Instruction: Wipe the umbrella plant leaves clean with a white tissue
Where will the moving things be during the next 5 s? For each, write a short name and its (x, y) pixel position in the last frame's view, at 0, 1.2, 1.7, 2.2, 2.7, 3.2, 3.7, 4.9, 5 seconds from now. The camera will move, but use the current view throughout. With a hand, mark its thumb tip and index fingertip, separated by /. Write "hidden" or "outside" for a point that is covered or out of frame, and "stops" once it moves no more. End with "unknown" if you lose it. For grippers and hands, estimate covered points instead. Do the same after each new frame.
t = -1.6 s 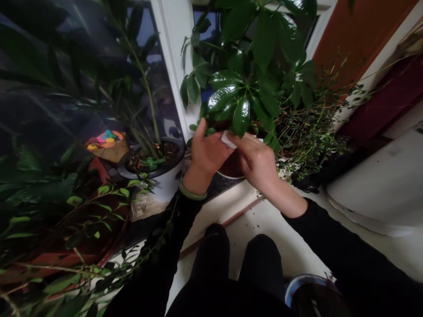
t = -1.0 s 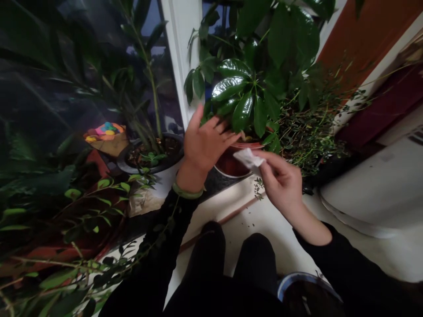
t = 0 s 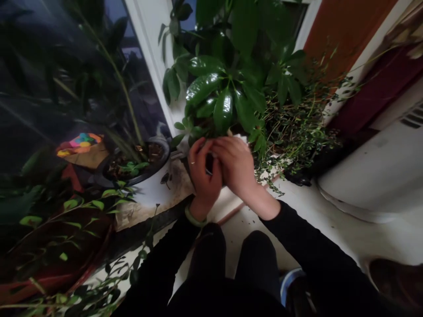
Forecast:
white tissue: (242, 140) hidden hidden hidden hidden (234, 153) (254, 179) (250, 183) (249, 184)
umbrella plant in a red pot: (231, 90) (233, 86) (230, 85) (237, 87) (230, 86) (229, 82) (232, 90) stops
left hand: (216, 158)/(214, 143) (224, 161)/(206, 139) (229, 162)/(218, 141) (229, 163)/(218, 142) (227, 162)/(218, 142) (225, 162)/(217, 143) (233, 175)/(232, 171) (239, 185)/(240, 187) (237, 183)/(238, 185)
right hand: (218, 155)/(207, 148) (250, 118)/(248, 124) unknown

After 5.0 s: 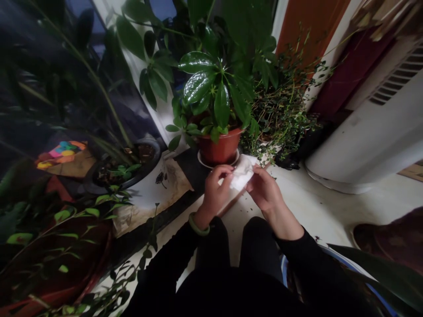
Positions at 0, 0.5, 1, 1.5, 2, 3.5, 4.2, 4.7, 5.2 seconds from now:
white tissue: (242, 173) (238, 175) (239, 176) (238, 177) (246, 171) (264, 146) (250, 129) (236, 145) (247, 137)
umbrella plant in a red pot: (215, 81) (215, 81) (215, 81) (215, 81) (215, 81) (215, 81) (213, 82) (218, 83) (223, 85)
left hand: (231, 173)/(231, 175) (240, 182)/(228, 167) (220, 173)/(216, 162) (228, 165)/(223, 168) (236, 175)/(228, 147) (203, 147)/(205, 145) (208, 138)/(204, 140) (210, 138)/(208, 139) (211, 137)/(208, 137)
right hand: (248, 165)/(248, 164) (246, 168)/(249, 169) (254, 167)/(255, 166) (246, 181)/(240, 163) (254, 162)/(255, 163) (271, 151)/(266, 130) (249, 132)/(245, 114) (231, 155)/(230, 136) (251, 135)/(247, 121)

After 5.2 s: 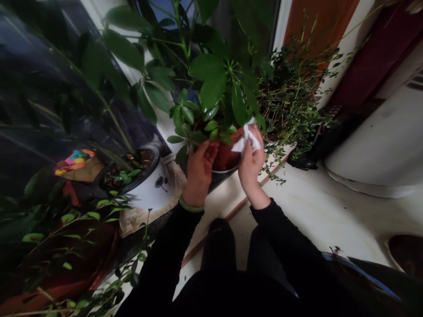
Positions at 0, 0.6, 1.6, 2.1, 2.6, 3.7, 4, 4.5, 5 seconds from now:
white tissue: (247, 139) (253, 131) (236, 151) (232, 149) (224, 152) (264, 139) (282, 133) (241, 167) (292, 159)
umbrella plant in a red pot: (217, 88) (216, 88) (215, 87) (203, 88) (195, 88) (207, 75) (202, 70) stops
right hand: (250, 138)/(247, 123) (252, 123)/(244, 121) (229, 167)/(233, 147) (227, 162)/(235, 138) (220, 169)/(222, 148) unknown

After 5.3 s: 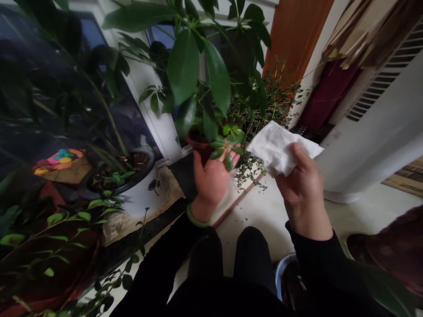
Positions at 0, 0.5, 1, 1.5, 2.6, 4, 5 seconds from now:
white tissue: (281, 148) (238, 161) (266, 168) (238, 152) (245, 139) (288, 131) (237, 149)
left hand: (195, 148)/(229, 134) (196, 150)/(229, 138) (193, 148)/(226, 136) (194, 151)/(224, 145) (202, 152)/(219, 144) (196, 133)/(228, 130) (195, 138)/(229, 133)
right hand: (291, 141)/(280, 135) (234, 170)/(233, 148) (266, 160)/(261, 148) (236, 161)/(228, 140) (244, 138)/(233, 137) (289, 125)/(270, 119) (234, 156)/(230, 134)

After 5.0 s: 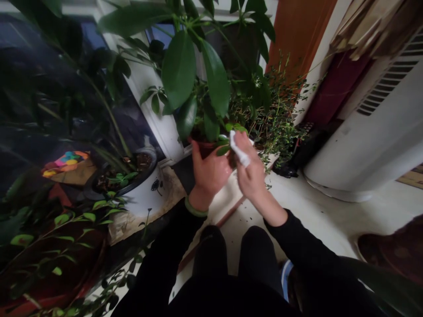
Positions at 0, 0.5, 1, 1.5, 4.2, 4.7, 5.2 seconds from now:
white tissue: (240, 148) (252, 188) (227, 164) (245, 192) (219, 129) (235, 135) (222, 122)
left hand: (196, 137)/(231, 132) (193, 140)/(235, 134) (198, 141)/(229, 136) (189, 151)/(204, 148) unknown
right hand: (237, 156)/(232, 133) (254, 187)/(235, 179) (224, 181)/(215, 155) (244, 177)/(238, 183) (221, 141)/(203, 122) (236, 143)/(225, 127) (226, 125)/(211, 109)

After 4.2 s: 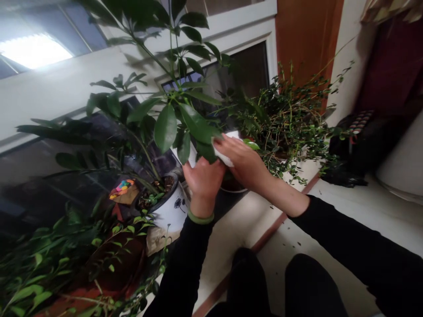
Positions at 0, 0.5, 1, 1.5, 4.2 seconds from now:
white tissue: (225, 149) (242, 152) (226, 143) (245, 139) (227, 180)
right hand: (229, 159)/(209, 146) (245, 159)/(231, 146) (229, 145)/(213, 135) (247, 137)/(234, 133) (224, 179)/(212, 179)

